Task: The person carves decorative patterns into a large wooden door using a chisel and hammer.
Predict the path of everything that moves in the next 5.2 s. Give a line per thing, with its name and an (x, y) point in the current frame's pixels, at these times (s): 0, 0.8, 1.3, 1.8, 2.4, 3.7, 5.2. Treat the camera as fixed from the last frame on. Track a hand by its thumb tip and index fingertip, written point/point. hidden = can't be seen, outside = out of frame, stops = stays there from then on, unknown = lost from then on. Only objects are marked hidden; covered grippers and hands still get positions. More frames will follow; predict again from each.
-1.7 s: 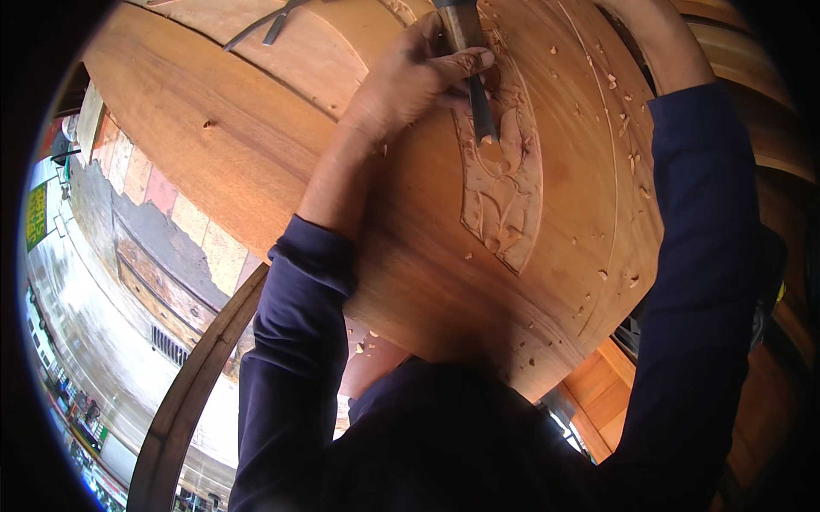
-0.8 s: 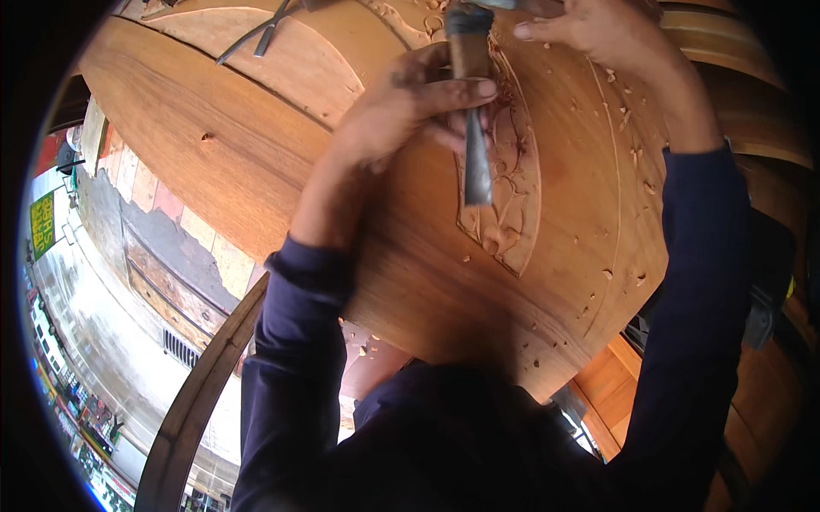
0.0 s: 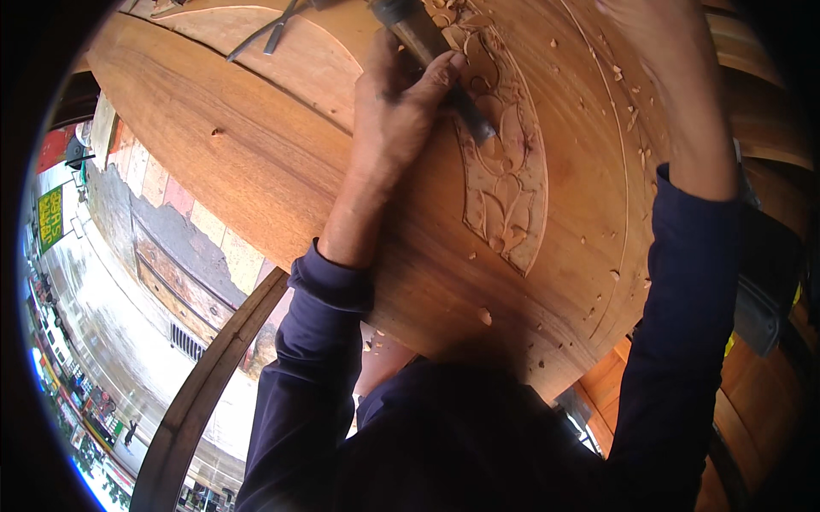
wide wood-handled chisel with dark cap: (442, 70) (476, 69) (476, 72) (470, 71) (449, 86) (542, 333) (430, 108)
claw hammer: hidden hidden hidden hidden hidden (599, 282) (575, 295)
left hand: (457, 62)/(435, 37) (492, 63)/(478, 37) (496, 65)/(484, 46) (486, 68)/(474, 49) (469, 89)/(449, 59) (541, 346)/(544, 291) (443, 96)/(416, 74)

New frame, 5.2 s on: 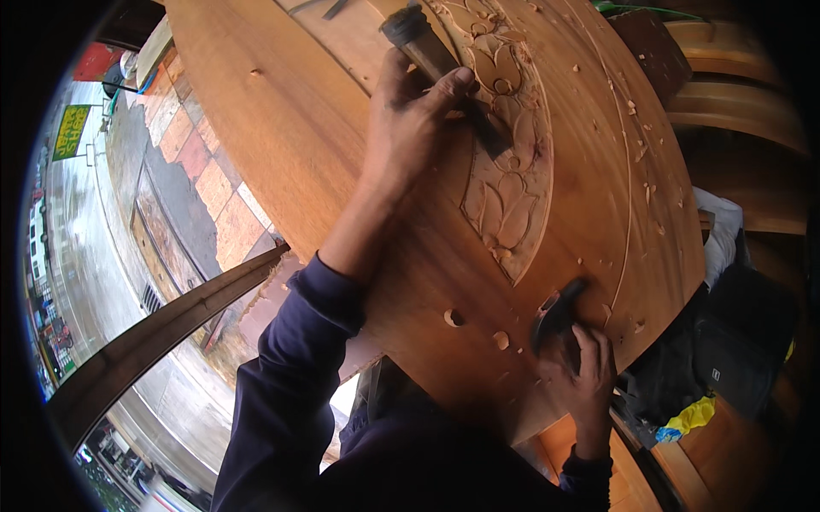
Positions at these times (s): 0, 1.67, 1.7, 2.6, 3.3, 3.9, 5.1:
wide wood-handled chisel with dark cap: (451, 84) (455, 89) (454, 90) (445, 108) (418, 226) (608, 171) (578, 86)
claw hammer: (561, 323) (399, 27) (392, 31) (359, 65) (595, 278) hidden (627, 278)
left hand: (465, 73)/(445, 55) (481, 88)/(458, 66) (478, 89)/(454, 68) (463, 109)/(434, 92) (436, 241)/(422, 194) (547, 148)/(535, 138) (337, 51)/(363, 47)
right hand: (553, 356)/(579, 327) (446, 0)/outside outside (423, 49)/(395, 42) (595, 292)/(612, 257) (677, 148)/(619, 102) (625, 47)/(574, 17)

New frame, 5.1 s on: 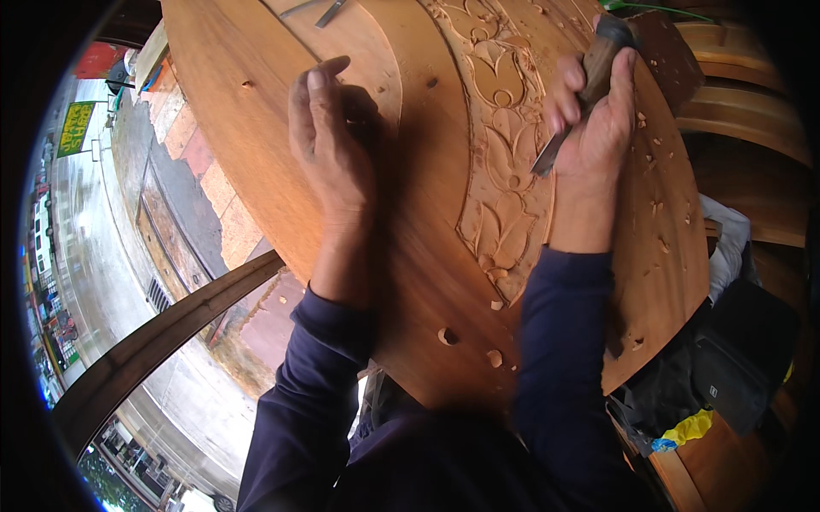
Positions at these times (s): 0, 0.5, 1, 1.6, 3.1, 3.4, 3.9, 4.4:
wide wood-handled chisel with dark cap: (583, 100) (517, 69) (495, 82) (505, 75) (531, 58) (454, 53) (475, 67) (500, 68)
claw hammer: (614, 330) (614, 330) (614, 330) (614, 330) (614, 330) (614, 330) (605, 314) hidden
left hand: (319, 69)/(351, 59) outside outside outside (533, 26)/(530, 16) (466, 27)/(455, 17) (491, 50)/(486, 43) (514, 62)/(510, 41)
right hand: (637, 59)/(581, 22) outside outside outside (567, 35)/(588, 3) (644, 292)/(665, 264) (613, 330)/(625, 316) (684, 73)/(697, 50)

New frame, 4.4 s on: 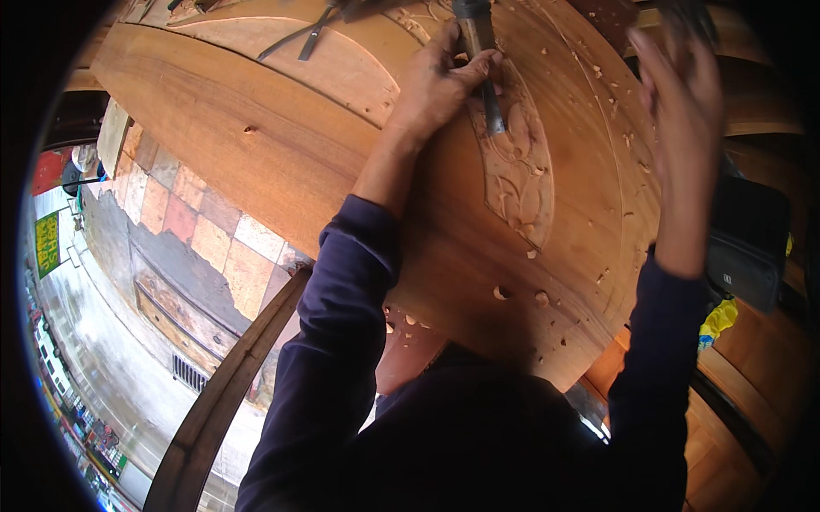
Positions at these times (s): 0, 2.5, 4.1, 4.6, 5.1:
wide wood-handled chisel with dark cap: (484, 64) (472, 106) (483, 127) (484, 132) (483, 141)
left hand: (496, 58)/(485, 38) (476, 75)/(459, 71) (476, 85)/(453, 61) (475, 98)/(442, 68) (470, 106)/(437, 80)
right hand: (634, 46)/(640, 20) (454, 25)/outside unknown

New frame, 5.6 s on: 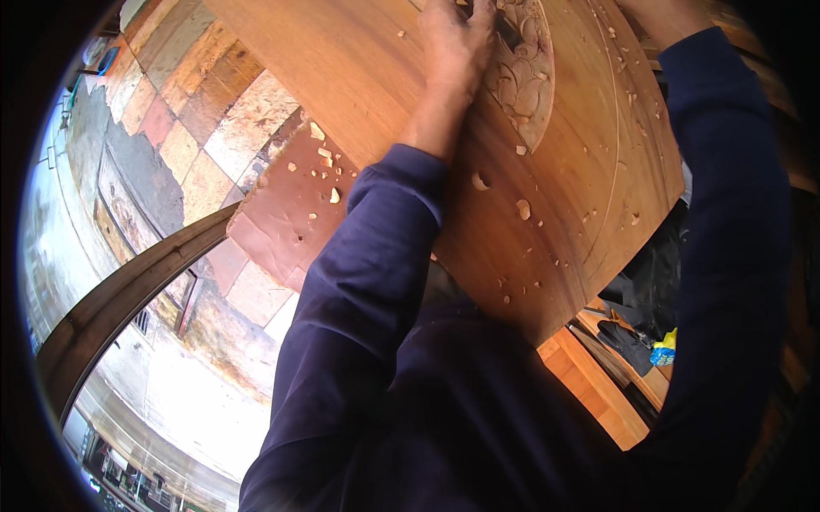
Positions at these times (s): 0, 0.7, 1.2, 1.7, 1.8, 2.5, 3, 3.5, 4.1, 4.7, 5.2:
wide wood-handled chisel with dark cap: (496, 22) (484, 15) (478, 23) (509, 106) (452, 104) (577, 129) (597, 52) outside outside outside outside
claw hammer: hidden hidden (393, 12) (550, 3) (607, 25) (595, 213) stops
left hand: outside (497, 6)/outside (492, 17)/(449, 0) (529, 116)/(494, 85) (472, 100)/(437, 81) (588, 128)/(567, 92) (606, 46)/outside outside outside outside outside
right hand: outside outside outside (581, 5)/outside (619, 52)/(615, 2) (601, 239)/(607, 209) (619, 39)/(591, 20) outside outside outside outside

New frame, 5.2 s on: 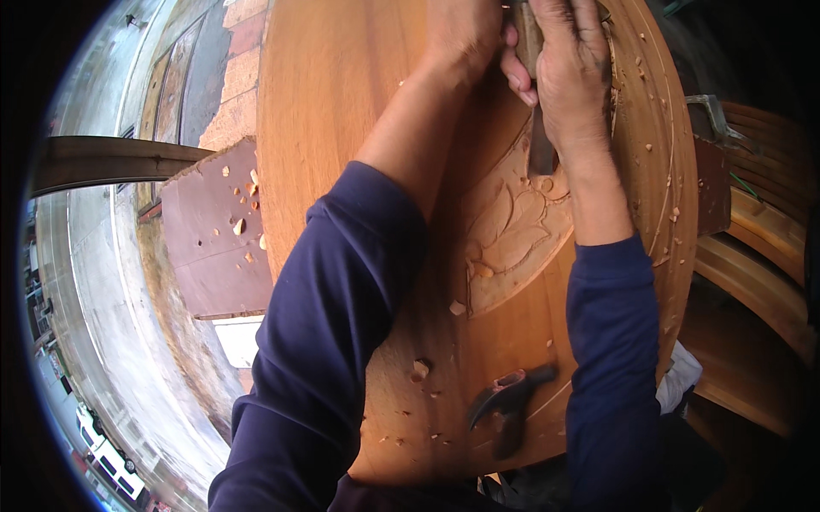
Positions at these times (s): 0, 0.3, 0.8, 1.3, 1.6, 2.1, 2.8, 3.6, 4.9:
wide wood-handled chisel with dark cap: (536, 83) (523, 88) (470, 105) (601, 63) (566, 69) (561, 95) (561, 101) (620, 85) (509, 258)
left hand: outside outside outside outside outside (573, 6)/outside outside outside (560, 304)/(511, 275)
right hand: outside outside (439, 23)/(400, 14) outside outside (604, 8)/(584, 2) (613, 7)/outside (675, 45)/(664, 32) (493, 299)/(488, 279)

